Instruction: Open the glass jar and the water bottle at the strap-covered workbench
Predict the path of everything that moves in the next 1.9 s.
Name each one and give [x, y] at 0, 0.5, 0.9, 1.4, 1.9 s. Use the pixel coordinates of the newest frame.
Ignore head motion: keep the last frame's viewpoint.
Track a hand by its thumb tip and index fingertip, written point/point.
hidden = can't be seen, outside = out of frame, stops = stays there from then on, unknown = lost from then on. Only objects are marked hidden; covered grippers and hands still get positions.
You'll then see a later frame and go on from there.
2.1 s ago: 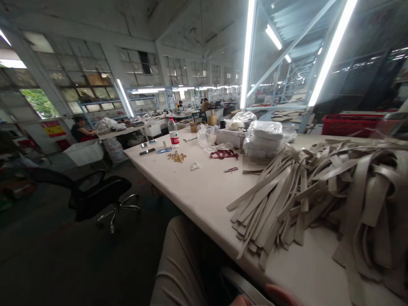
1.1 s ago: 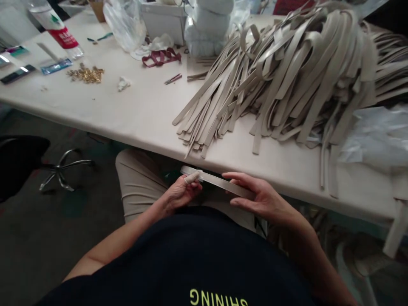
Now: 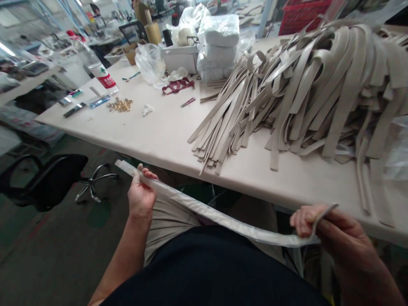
beige strap: [220, 218] [248, 220] [306, 245] [336, 253] outside
left hand: [141, 172]/[145, 167] [242, 206]/[239, 212] [286, 226]/[264, 227] [313, 254]/[292, 253] [271, 249]/[270, 240]
right hand: [316, 219]/[306, 222] [291, 201]/[268, 195] [359, 236]/[332, 217] outside/[377, 251] outside

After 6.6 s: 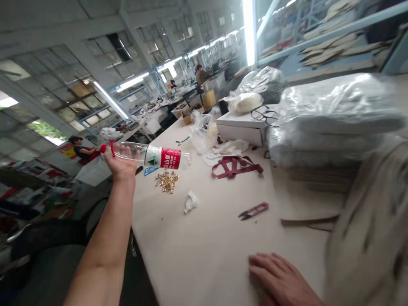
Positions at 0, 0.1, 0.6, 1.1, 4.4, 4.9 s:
plastic water bottle with red label: [150, 156] [156, 162] [189, 236] [186, 261] hidden hidden
red bottle cap: [104, 149] [106, 155] [109, 180] [120, 254] hidden hidden
left hand: [107, 147]/[118, 148] [106, 155]/[120, 156] unknown

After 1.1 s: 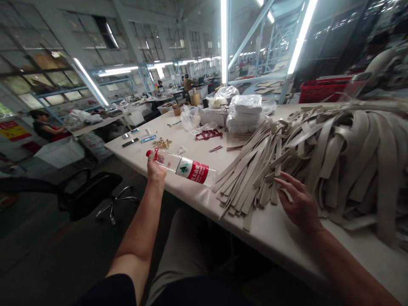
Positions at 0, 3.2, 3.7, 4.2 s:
plastic water bottle with red label: [182, 167] hidden hidden [209, 135]
red bottle cap: [149, 154] hidden hidden [206, 104]
right hand: [278, 189]/[272, 179] [265, 191]/[261, 185] [266, 194]/[261, 187] [276, 193]/[266, 186]

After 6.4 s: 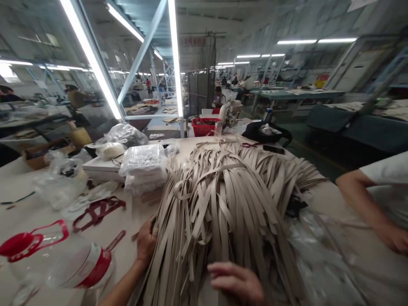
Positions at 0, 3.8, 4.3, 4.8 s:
clear glass jar: [218, 130] [216, 158] [206, 254] outside
round metal jar lid: [219, 122] [240, 146] [231, 237] outside
left hand: [154, 226]/[155, 218] [158, 221]/[162, 215] [149, 225]/[150, 215] [145, 223]/[145, 216]

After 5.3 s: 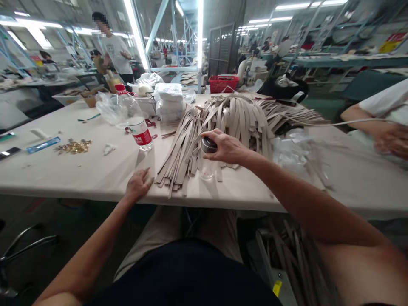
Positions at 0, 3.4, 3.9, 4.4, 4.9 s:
clear glass jar: [208, 163] hidden hidden [217, 159] [212, 161]
round metal jar lid: [209, 144] hidden [131, 151] [109, 159] [105, 161]

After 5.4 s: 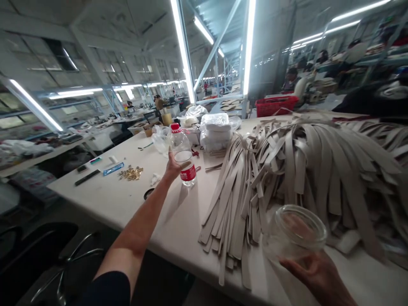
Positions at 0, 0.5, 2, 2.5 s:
plastic water bottle with red label: [182, 156] [181, 159] outside outside
clear glass jar: [290, 236] hidden outside outside
left hand: [191, 163]/[172, 147] [188, 160]/[173, 151] outside outside

